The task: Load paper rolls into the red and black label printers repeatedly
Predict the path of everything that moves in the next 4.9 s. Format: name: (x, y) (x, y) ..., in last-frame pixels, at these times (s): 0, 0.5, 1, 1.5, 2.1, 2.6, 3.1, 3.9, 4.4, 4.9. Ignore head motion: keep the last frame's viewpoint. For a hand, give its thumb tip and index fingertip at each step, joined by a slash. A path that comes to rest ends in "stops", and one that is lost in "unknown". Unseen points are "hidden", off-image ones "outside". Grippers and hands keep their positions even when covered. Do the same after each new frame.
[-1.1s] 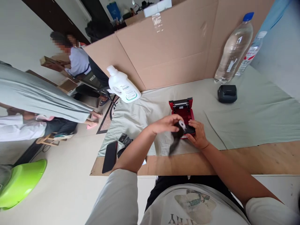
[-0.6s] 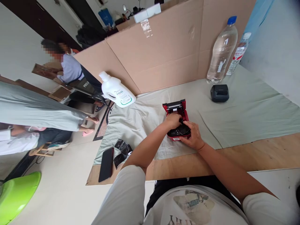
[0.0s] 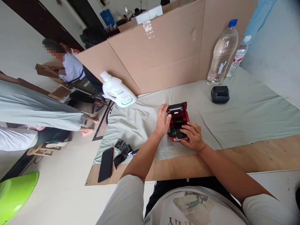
red and black label printer: (178, 122) (179, 124) (179, 124) (175, 129) (133, 105) stops
small black label printer: (220, 94) (220, 94) (220, 94) (220, 94) (220, 94) (220, 94) (220, 94) (178, 122) (181, 124) (182, 125)
left hand: (169, 115)/(169, 105) (170, 133)/(172, 126) (166, 132)/(164, 123) (167, 138)/(164, 126) (123, 102)/(130, 104) (137, 109)/(137, 108) (170, 123)/(172, 123) (171, 121)/(170, 115) (172, 121)/(172, 114) (174, 122)/(174, 115)
right hand: (180, 138)/(180, 131) (177, 138)/(181, 126) (187, 134)/(189, 121) (187, 129)/(182, 123) (181, 134)/(177, 132) (180, 134)/(177, 132) (196, 108)/(198, 104) (173, 130)/(181, 113) (178, 125)/(184, 114) (180, 125)/(187, 113)

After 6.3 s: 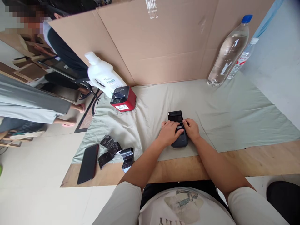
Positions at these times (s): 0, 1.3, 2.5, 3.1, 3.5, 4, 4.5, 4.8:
thin dark paper roll: (179, 128) (147, 132) (130, 159) stops
black paper roll: (111, 153) hidden hidden (118, 143) (169, 147) (179, 129) (180, 130) (177, 132)
left hand: (181, 129)/(180, 127) (147, 136)/(149, 132) (112, 148)/(121, 143) (118, 145)/(121, 136) (167, 149)/(168, 140) (177, 131)/(177, 125) (178, 131)/(178, 128) (170, 116)/(168, 112)
right hand: (183, 120)/(183, 125) (182, 121)/(180, 120) (182, 122)/(181, 121) (182, 121)/(180, 121) (184, 134)/(176, 128) (185, 144)/(180, 136) (184, 140)/(179, 138) (188, 140)/(181, 139)

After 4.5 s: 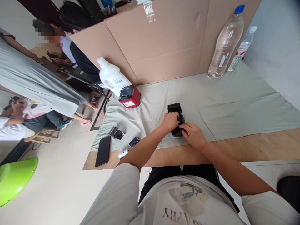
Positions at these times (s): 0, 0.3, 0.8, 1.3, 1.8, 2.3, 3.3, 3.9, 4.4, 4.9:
red and black label printer: (130, 97) (130, 97) (130, 97) (130, 97) (130, 97) (130, 97) (130, 96) (162, 106) (173, 114) (173, 115)
small black label printer: (177, 123) (177, 122) (178, 125) (177, 125) (205, 94) (217, 85) stops
left hand: (178, 121)/(178, 119) (169, 108)/(169, 105) (173, 119)/(171, 115) (173, 122)/(170, 117) (188, 136)/(190, 127) (187, 138)/(190, 128) (136, 96)/(119, 94) (162, 109)/(146, 96) (177, 123)/(161, 113) (160, 126)/(161, 117)
right hand: (183, 129)/(178, 127) (187, 129)/(180, 129) (180, 115)/(180, 112) (178, 120)/(181, 117) (208, 85)/(205, 90) (220, 76)/(220, 79) (186, 130)/(184, 122) (185, 130)/(184, 121) (185, 123)/(187, 113) (174, 133)/(184, 115)

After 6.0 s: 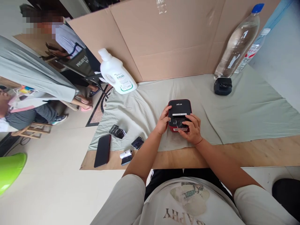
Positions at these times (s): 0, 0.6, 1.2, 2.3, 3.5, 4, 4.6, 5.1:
black paper roll with white core: hidden (180, 115) (180, 114) (122, 141) stops
black paper roll: (118, 132) (118, 132) (118, 132) (117, 132) (180, 113) (179, 115) hidden hidden
left hand: (170, 119)/(172, 106) (170, 115)/(170, 107) (182, 115)/(182, 112) (113, 127)/(111, 125) (180, 115)/(182, 110) (177, 99)/(175, 91) (174, 121)/(175, 113) (173, 121)/(174, 116)
right hand: (178, 129)/(182, 124) (179, 131)/(187, 116) (183, 129)/(190, 112) (182, 128)/(188, 114) (181, 128)/(186, 117) (181, 128)/(183, 122) (183, 128)/(180, 124) (181, 127)/(185, 120)

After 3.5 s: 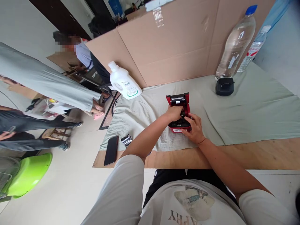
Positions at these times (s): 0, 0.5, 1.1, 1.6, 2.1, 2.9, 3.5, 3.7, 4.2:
red and black label printer: (179, 113) (180, 113) (180, 116) (180, 116) (180, 117) (156, 107) (131, 100) stops
left hand: (180, 116)/(182, 112) (175, 101)/(173, 94) (173, 122)/(175, 115) (172, 122)/(174, 117) (163, 115)/(167, 114) (146, 106)/(147, 102) unknown
right hand: (181, 129)/(184, 118) (181, 129)/(183, 123) (183, 129)/(180, 125) (181, 128)/(184, 121) (191, 123)/(192, 113) (180, 131)/(178, 121) (179, 133)/(176, 130) (178, 133)/(175, 130) (199, 117)/(198, 113)

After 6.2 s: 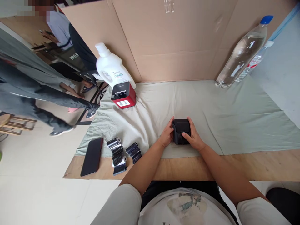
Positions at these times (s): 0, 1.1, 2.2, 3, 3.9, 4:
thin dark paper roll: (134, 152) (134, 152) (134, 152) (134, 152) (151, 154) (167, 158)
black paper roll: hidden (186, 131) (184, 130) (135, 135) (125, 141) (125, 141)
left hand: (175, 127)/(175, 117) (177, 130)/(180, 123) (186, 133)/(185, 133) (135, 132)/(138, 128) (150, 156)/(152, 149) (167, 155)/(169, 148)
right hand: (182, 132)/(187, 117) (194, 121)/(190, 123) (190, 125)/(190, 126) stops

